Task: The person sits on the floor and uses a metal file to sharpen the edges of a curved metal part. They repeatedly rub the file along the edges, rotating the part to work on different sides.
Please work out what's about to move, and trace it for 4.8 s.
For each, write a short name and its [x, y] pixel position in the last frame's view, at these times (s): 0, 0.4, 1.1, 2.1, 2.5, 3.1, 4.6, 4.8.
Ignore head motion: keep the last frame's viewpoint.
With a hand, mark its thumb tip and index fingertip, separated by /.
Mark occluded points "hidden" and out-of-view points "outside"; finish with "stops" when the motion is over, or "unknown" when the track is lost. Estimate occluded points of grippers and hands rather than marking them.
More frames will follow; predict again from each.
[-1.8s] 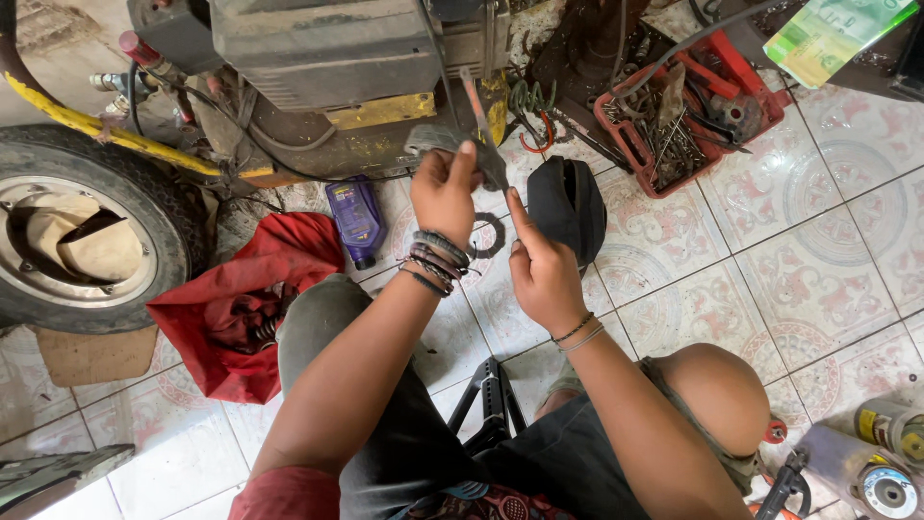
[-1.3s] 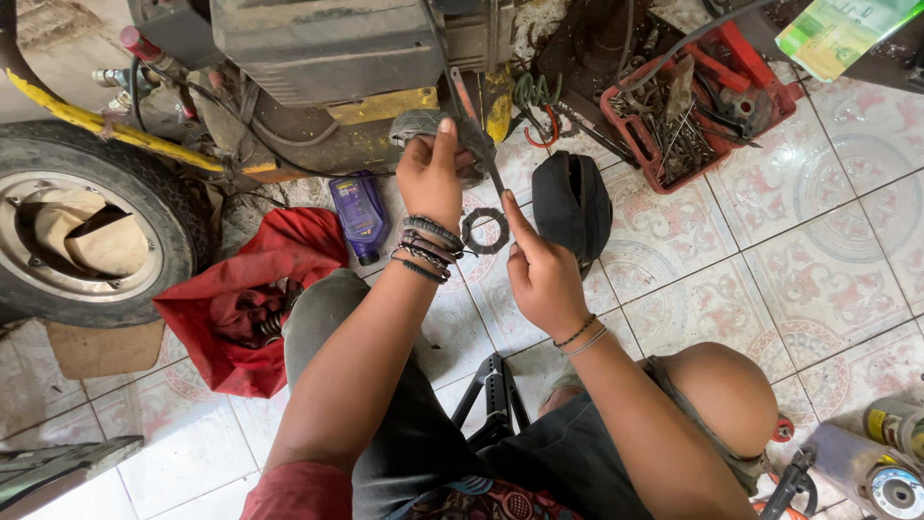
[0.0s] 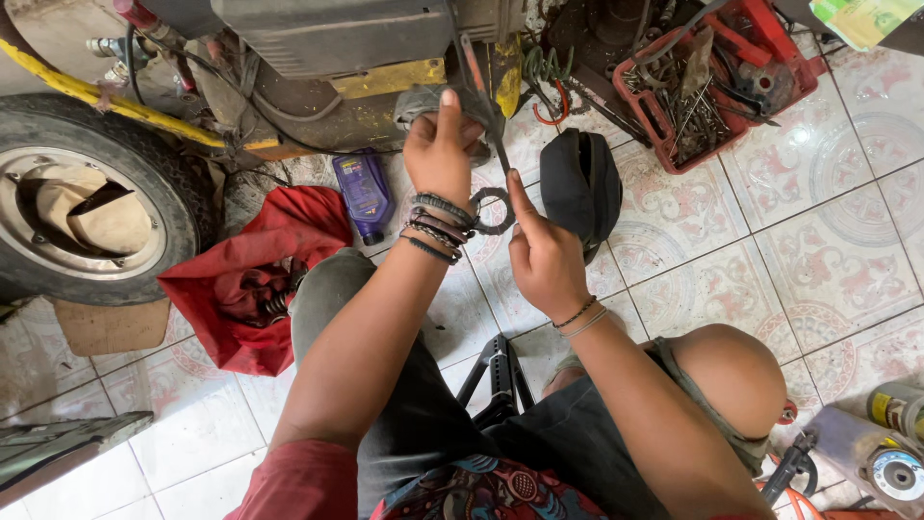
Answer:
curved grey metal brake shoe: [448, 103] [504, 141] [508, 139] [482, 121] [480, 110] [487, 117] [447, 96] [489, 125]
thin metal file blade with orange tip: [489, 111] [539, 105] [539, 104] [515, 101] [512, 98] [521, 98] [487, 107] [517, 98]
left hand: [448, 95]/[455, 129] [517, 143]/[511, 161] [529, 150]/[516, 166] [496, 125]/[492, 144] [489, 111]/[490, 127] [505, 117]/[501, 139] [452, 93]/[461, 118] [505, 126]/[497, 149]
right hand: [527, 233]/[515, 179] [547, 208]/[542, 151] [550, 209]/[546, 155] [539, 215]/[528, 163] [539, 215]/[526, 156] [545, 218]/[537, 166] [535, 228]/[515, 176] [547, 213]/[535, 161]

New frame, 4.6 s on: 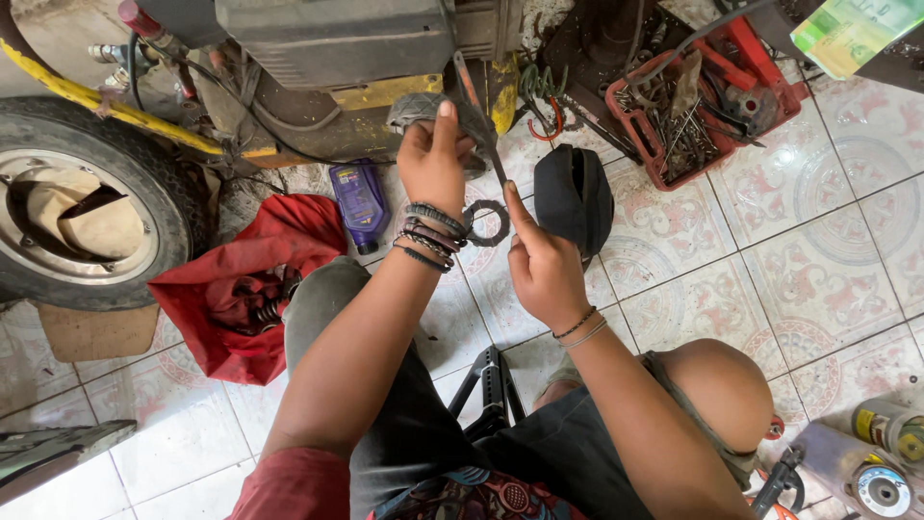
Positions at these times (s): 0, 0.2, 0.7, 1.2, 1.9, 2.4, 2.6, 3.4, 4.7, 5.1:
curved grey metal brake shoe: [443, 111] [484, 140] [455, 126] [476, 132] [477, 136] [478, 135] [476, 138] [482, 148] [472, 145] [456, 131]
thin metal file blade with orange tip: [482, 123] [511, 116] [494, 124] [506, 119] [507, 124] [509, 121] [508, 120] [513, 119] [505, 118] [491, 126]
left hand: [449, 108]/[456, 133] [499, 142]/[492, 163] [467, 123]/[466, 145] [490, 133]/[489, 155] [489, 137]/[490, 159] [488, 133]/[489, 152] [487, 135]/[487, 159] [494, 144]/[493, 166] [482, 131]/[482, 158] [459, 118]/[467, 146]
right hand: [528, 241]/[509, 191] [539, 227]/[528, 176] [527, 238]/[511, 183] [531, 230]/[520, 175] [532, 233]/[523, 181] [534, 234]/[524, 180] [532, 230]/[521, 172] [534, 226]/[528, 172] [528, 231]/[519, 176] [520, 240]/[509, 189]

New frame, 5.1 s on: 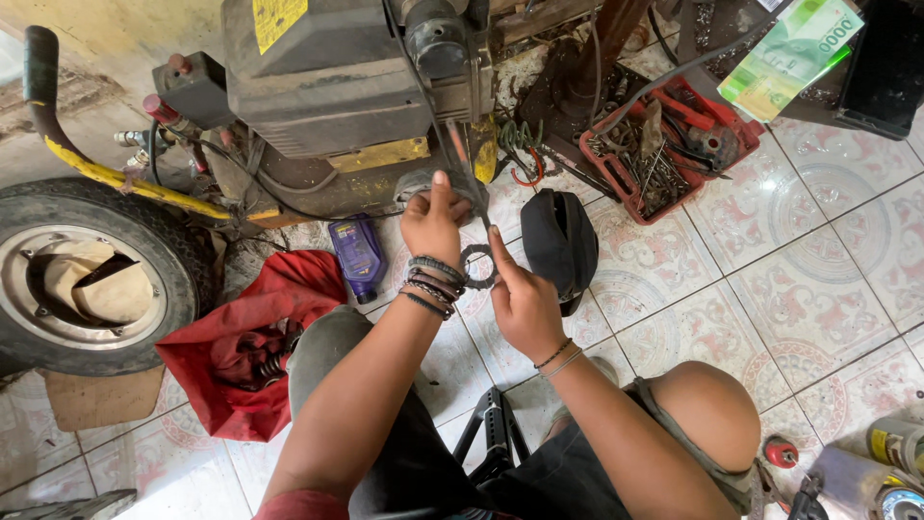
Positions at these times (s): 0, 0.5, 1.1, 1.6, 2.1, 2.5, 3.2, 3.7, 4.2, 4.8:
curved grey metal brake shoe: [440, 185] [471, 195] [483, 201] [488, 204] [467, 188] [452, 176] [437, 175] [475, 196] [482, 205] [486, 206]
thin metal file blade with orange tip: [471, 179] [498, 169] [511, 167] [513, 163] [489, 165] [481, 170] [466, 171] [496, 162] [503, 159] [505, 159]
left hand: [442, 174]/[452, 198] [484, 195]/[479, 214] [500, 208]/[492, 223] [504, 215]/[495, 232] [485, 191]/[483, 207] [462, 176]/[464, 193] [440, 171]/[447, 192] [487, 199]/[483, 218] [495, 213]/[490, 229] [501, 215]/[493, 229]
right hand: [505, 280]/[491, 233] [521, 264]/[509, 214] [526, 263]/[520, 219] [532, 258]/[523, 214] [522, 266]/[510, 219] [519, 271]/[502, 223] [509, 275]/[492, 226] [526, 263]/[513, 216] stops

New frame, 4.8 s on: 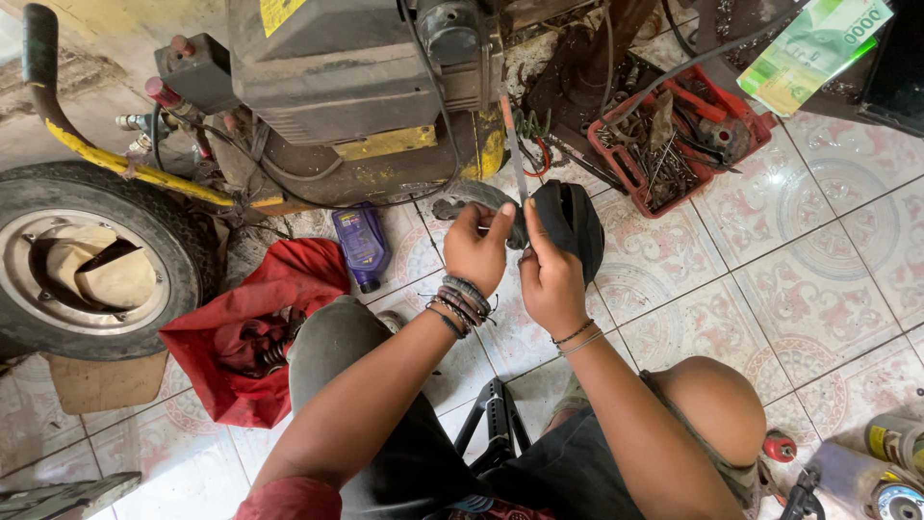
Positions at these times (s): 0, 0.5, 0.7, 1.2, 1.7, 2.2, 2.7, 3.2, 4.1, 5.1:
curved grey metal brake shoe: [494, 198] [475, 180] [493, 192] [490, 191] [460, 172] [445, 163] [462, 172] [487, 191] [435, 165] [491, 200]
thin metal file blade with orange tip: [515, 150] [499, 155] [517, 152] [513, 153] [486, 162] [477, 165] [487, 161] [509, 157] [472, 168] [513, 159]
left hand: [510, 206]/[501, 221] [486, 183]/[483, 199] [510, 206]/[501, 220] [507, 200]/[500, 216] [468, 173]/[471, 191] [449, 162]/[456, 181] [468, 168]/[474, 186] [505, 195]/[500, 213] [438, 159]/[450, 180] [509, 208]/[501, 225]
right hand: [536, 252]/[529, 207] [526, 257]/[514, 208] [538, 252]/[530, 205] [535, 254]/[526, 207] [523, 265]/[510, 220] [519, 270]/[504, 226] [522, 263]/[506, 213] [535, 256]/[525, 211] [516, 273]/[498, 227] [536, 257]/[527, 209]

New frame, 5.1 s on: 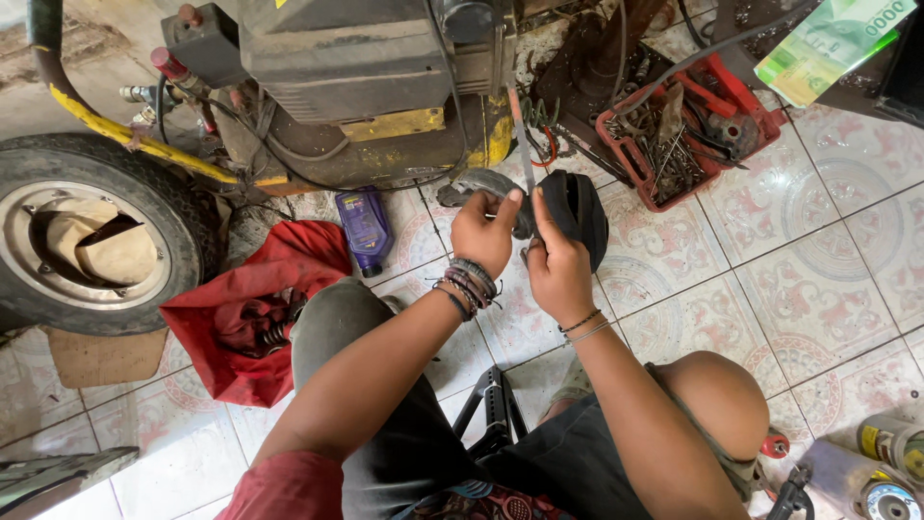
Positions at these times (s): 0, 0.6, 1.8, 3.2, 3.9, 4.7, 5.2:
curved grey metal brake shoe: [498, 185] [500, 179] [505, 186] [478, 160] [453, 147] [493, 169] [478, 157]
thin metal file blade with orange tip: [523, 143] [524, 142] [529, 142] [506, 149] [489, 153] [519, 137] [503, 143]
left hand: [516, 194]/[507, 211] [517, 189]/[509, 209] [521, 195]/[510, 215] [496, 160]/[492, 177] [461, 145]/[467, 163] [509, 178]/[504, 195] [489, 159]/[489, 176]
right hand: [542, 244]/[535, 195] [542, 243]/[536, 195] [543, 246]/[539, 200] [534, 250]/[522, 205] [524, 257]/[511, 210] [539, 243]/[531, 197] [530, 248]/[522, 203]

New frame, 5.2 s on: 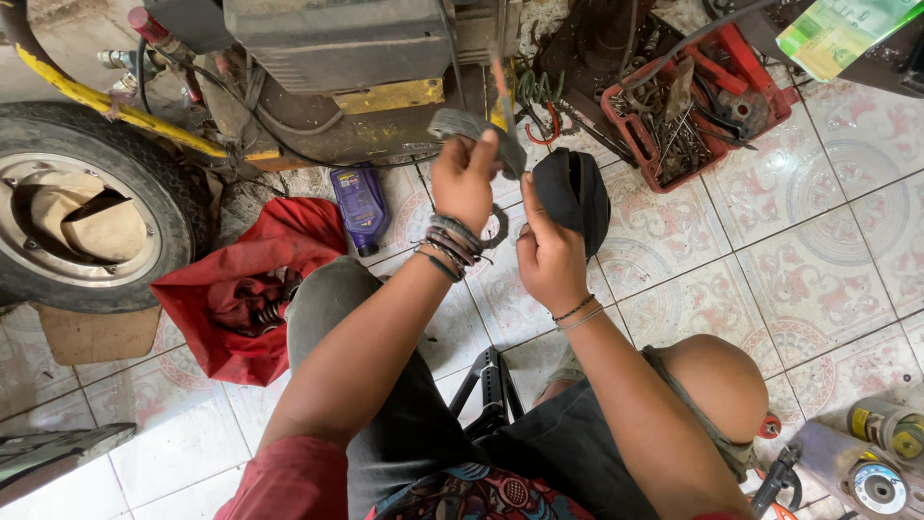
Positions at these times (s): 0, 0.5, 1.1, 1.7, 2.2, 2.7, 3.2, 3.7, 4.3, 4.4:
curved grey metal brake shoe: [481, 131] [406, 98] [496, 133] [514, 138] [512, 137] [495, 125] [470, 115] [522, 162] [496, 142] [518, 162]
thin metal file blade with orange tip: [508, 116] [471, 149] [611, 144] [557, 127] [548, 119] [527, 129] [506, 138] [544, 121] [517, 132] [535, 124]
left hand: [492, 134]/[492, 152] [397, 94]/[413, 115] [502, 139]/[509, 129] [512, 147]/[513, 155] [512, 148]/[514, 161] [503, 138]/[507, 154] [474, 119]/[479, 136] [539, 183]/[530, 187] [511, 151]/[508, 163] [536, 182]/[525, 190]
right hand: [534, 228]/[527, 180] [526, 248]/[507, 207] [598, 265]/[611, 225] [576, 241]/[572, 192] [567, 233]/[560, 181] [559, 241]/[547, 191] [549, 248]/[530, 196] [563, 236]/[557, 185] [550, 244]/[538, 194] [559, 238]/[551, 186]

